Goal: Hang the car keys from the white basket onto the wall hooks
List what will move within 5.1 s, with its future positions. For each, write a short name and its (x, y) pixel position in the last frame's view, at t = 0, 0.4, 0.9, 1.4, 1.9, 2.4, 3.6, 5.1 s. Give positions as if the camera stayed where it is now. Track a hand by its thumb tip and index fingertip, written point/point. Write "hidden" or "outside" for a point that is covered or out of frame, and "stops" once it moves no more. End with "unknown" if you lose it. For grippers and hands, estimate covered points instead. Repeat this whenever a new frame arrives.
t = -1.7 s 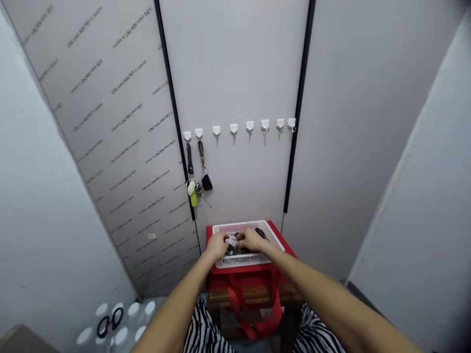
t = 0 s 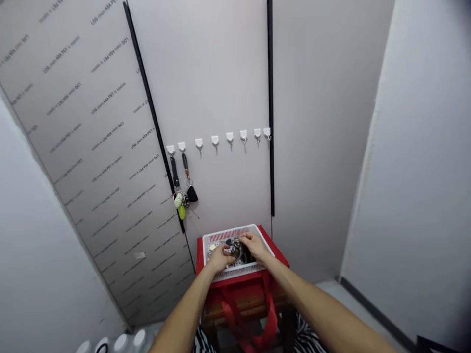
key bunch with brass ornament: (236, 251) (233, 249) (220, 243) (219, 235) (216, 226) (213, 230) (215, 232) (216, 245)
left hand: (232, 260)/(231, 250) (224, 246)/(225, 244) (217, 227)/(218, 225) (210, 217)/(211, 216) (209, 212)/(209, 210) (205, 213)/(204, 211) (210, 231)/(214, 231) (211, 219)/(209, 217)
right hand: (239, 238)/(238, 240) (239, 236)/(240, 239) (226, 239)/(220, 238) (225, 226)/(225, 223) (222, 221)/(219, 222) (220, 229)/(221, 227) (217, 226)/(221, 227) (219, 227)/(214, 225)

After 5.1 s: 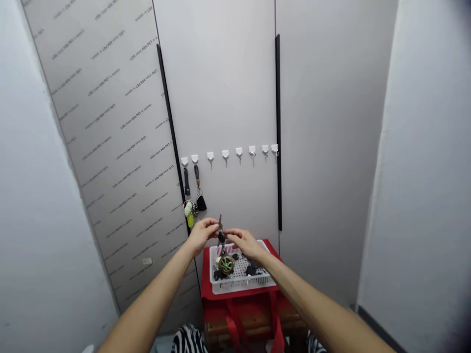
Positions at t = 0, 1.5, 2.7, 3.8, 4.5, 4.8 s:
key bunch with brass ornament: (224, 254) (216, 228) (212, 202) (213, 180) stops
left hand: (220, 228)/(218, 227) (210, 206)/(208, 206) (204, 199)/(206, 194) (215, 209)/(218, 202) (232, 273)/(234, 268) (231, 273)/(235, 271)
right hand: (228, 237)/(222, 235) (215, 217)/(215, 218) (211, 188)/(213, 190) (223, 185)/(223, 186) (251, 263)/(247, 260) (249, 262)/(249, 261)

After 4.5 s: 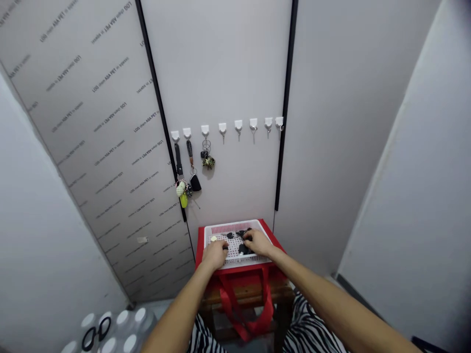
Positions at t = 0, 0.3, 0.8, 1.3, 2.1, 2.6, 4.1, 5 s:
small black key bunch: (230, 235) (230, 235) (230, 235) (227, 232) (222, 225) (219, 223) (225, 151) (225, 154)
black car keys with oval fob: (244, 240) (244, 240) (244, 240) (244, 240) (244, 240) (244, 240) (244, 240) (237, 249)
left hand: (226, 252)/(228, 247) (226, 252)/(230, 250) (225, 251)/(229, 250) (225, 251)/(229, 250) (218, 221)/(221, 220) (218, 210)/(220, 206) (220, 178)/(221, 172) (233, 258)/(234, 248)
right hand: (246, 242)/(242, 239) (244, 241)/(244, 240) (239, 232)/(237, 233) (242, 232)/(237, 231) (228, 217)/(225, 215) (227, 214)/(223, 212) (229, 145)/(227, 144) (245, 250)/(239, 246)

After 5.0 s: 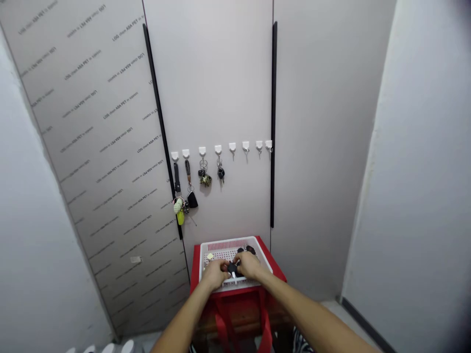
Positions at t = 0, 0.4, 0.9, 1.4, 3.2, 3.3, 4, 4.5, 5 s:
black car keys with oval fob: (233, 268) (223, 256) (220, 244) (222, 229) hidden (235, 165) stops
bunch of dark-headed keys: (232, 265) (232, 265) (232, 265) (232, 265) (232, 265) (232, 265) (226, 262) (233, 245) (233, 227)
left hand: (229, 278)/(230, 267) (223, 259)/(222, 256) (213, 236)/(213, 239) (215, 216)/(214, 217) (229, 187)/(229, 181) (229, 195)/(229, 189) (222, 272)/(226, 263) (231, 251)/(234, 246) (240, 228)/(241, 226)
right hand: (241, 269)/(235, 264) (229, 254)/(229, 258) (227, 238)/(225, 238) (223, 224)/(222, 226) unknown

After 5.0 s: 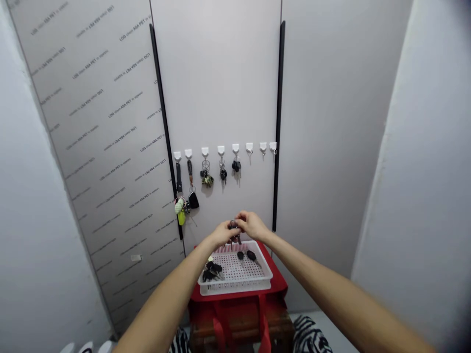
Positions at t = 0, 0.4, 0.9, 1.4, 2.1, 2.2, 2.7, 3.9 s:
bunch of dark-headed keys: (234, 231) (242, 191) (252, 159) (250, 167) stops
bunch of black car keys: (215, 269) (215, 269) (215, 269) (215, 269) (218, 268) (220, 268) (227, 272) (237, 233)
left hand: (240, 232)/(242, 231) (245, 196)/(241, 188) (251, 166)/(248, 158) (246, 184)/(244, 173) (213, 271)/(216, 268) (214, 271)/(217, 270) (224, 268)/(226, 271) (235, 223)/(237, 219)
right hand: (236, 223)/(236, 224) (247, 185)/(247, 185) (256, 152)/(257, 151) (256, 164)/(255, 162) (232, 273)/(227, 275) (232, 273)/(227, 275) (231, 274)/(228, 275) (238, 226)/(240, 233)

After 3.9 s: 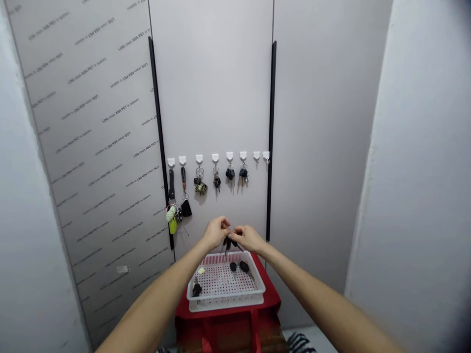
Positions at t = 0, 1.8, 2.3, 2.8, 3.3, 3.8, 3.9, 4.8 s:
bunch of black car keys: (229, 242) (258, 172) stops
black car key with round tag: (240, 267) (240, 267) (232, 267) (227, 255) (261, 185) (270, 168) (270, 168) (272, 175)
left hand: (227, 232)/(229, 228) (223, 258)/(226, 251) (204, 269)/(209, 263) (223, 258)/(225, 251) (255, 201)/(254, 191) (250, 197)/(249, 189) (249, 198)/(248, 189) (250, 297)/(245, 295)

